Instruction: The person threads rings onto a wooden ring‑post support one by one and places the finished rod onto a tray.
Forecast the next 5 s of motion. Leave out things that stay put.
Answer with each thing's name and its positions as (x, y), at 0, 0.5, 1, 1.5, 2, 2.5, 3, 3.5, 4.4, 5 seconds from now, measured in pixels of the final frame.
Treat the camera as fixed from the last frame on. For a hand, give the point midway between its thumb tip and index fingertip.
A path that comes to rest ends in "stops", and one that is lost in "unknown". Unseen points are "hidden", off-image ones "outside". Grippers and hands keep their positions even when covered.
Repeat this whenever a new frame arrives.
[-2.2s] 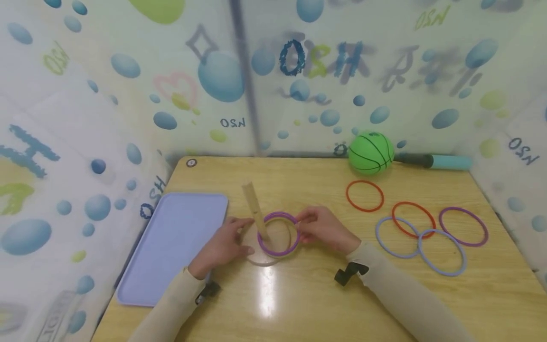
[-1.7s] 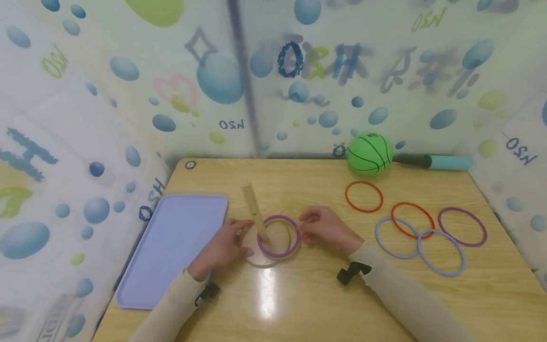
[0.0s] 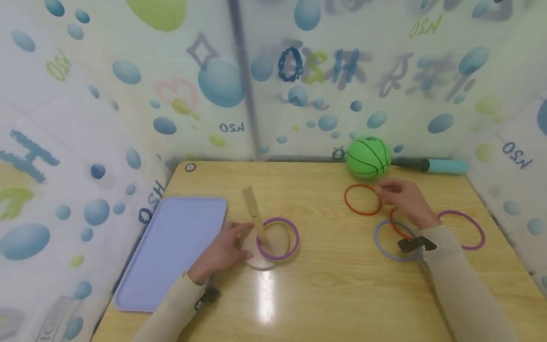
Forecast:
red plastic ring: (363, 199) (363, 200) (360, 203) (354, 203) (344, 196) (329, 186) (297, 181) (262, 190) (274, 224) (277, 238)
right hand: (373, 188) (372, 193) (368, 198) (365, 197) (357, 190) (343, 181) (316, 175) (282, 182) (287, 216) (288, 227)

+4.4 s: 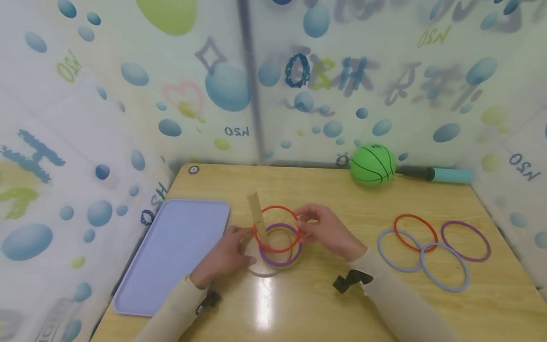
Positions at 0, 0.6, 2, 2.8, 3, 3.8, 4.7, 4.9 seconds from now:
red plastic ring: (278, 229) (280, 243) stops
light blue plastic ring: (444, 267) (444, 267) (444, 267) (444, 267) (444, 267) (446, 269) (426, 264) (416, 257)
right hand: (291, 221) (291, 232) (323, 231) (402, 234) (422, 236) (433, 247) (429, 247) (424, 243)

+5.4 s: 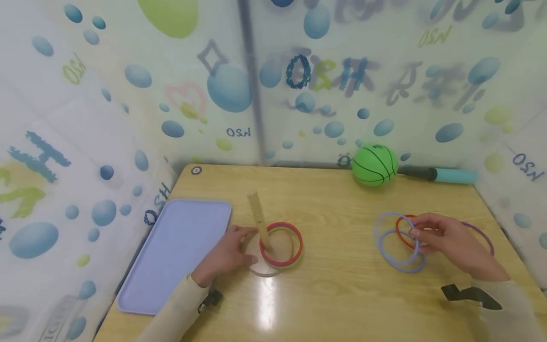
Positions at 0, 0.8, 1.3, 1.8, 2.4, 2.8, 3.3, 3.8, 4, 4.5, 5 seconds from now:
light blue plastic ring: (397, 238) (360, 197) (310, 194) (268, 198) (272, 223) (277, 235) (282, 240) stops
right hand: (406, 228) (378, 197) (331, 190) (288, 193) (287, 212) (289, 224) (292, 231) (300, 229) (308, 227) (338, 220) (377, 214)

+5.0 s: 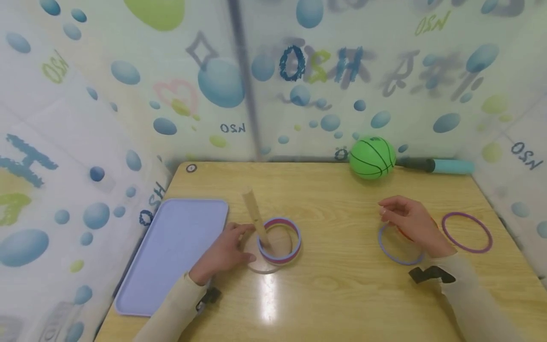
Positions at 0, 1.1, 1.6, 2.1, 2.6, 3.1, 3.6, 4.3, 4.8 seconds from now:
red plastic ring: (416, 224) (416, 224) (418, 229) (415, 220) (401, 217) (379, 208) (356, 195) (296, 183) (256, 193)
right hand: (375, 209) (412, 208) (414, 210) (418, 206) (408, 205) (393, 200) (374, 187) (319, 176) (276, 182)

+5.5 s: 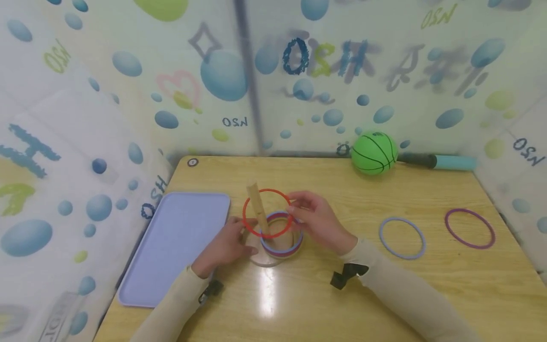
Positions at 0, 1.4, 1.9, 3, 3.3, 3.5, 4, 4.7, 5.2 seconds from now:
red plastic ring: (268, 214) (282, 232) stops
light blue plastic ring: (402, 237) (402, 237) (402, 237) (402, 237) (402, 237) (402, 237) (401, 236) (383, 222) (369, 210)
right hand: (283, 204) (293, 222) (319, 218) (398, 211) (404, 216) (401, 220) (399, 218) (394, 210) (382, 204)

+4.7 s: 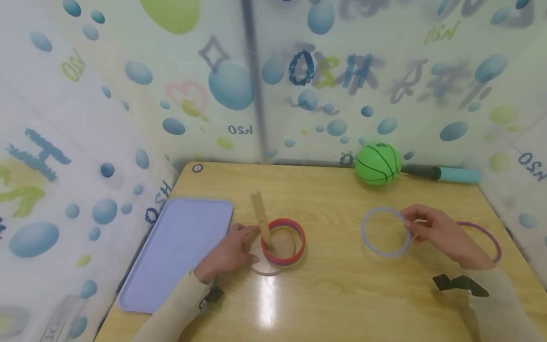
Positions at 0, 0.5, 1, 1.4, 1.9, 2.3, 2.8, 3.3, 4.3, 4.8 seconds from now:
light blue plastic ring: (386, 232) (372, 220) (350, 205) (321, 188) (277, 183) (266, 197) (272, 215) (281, 232) (284, 239) (284, 239)
right hand: (398, 220) (386, 214) (368, 201) (341, 187) (298, 181) (284, 193) (288, 209) (294, 223) (301, 226) (321, 227)

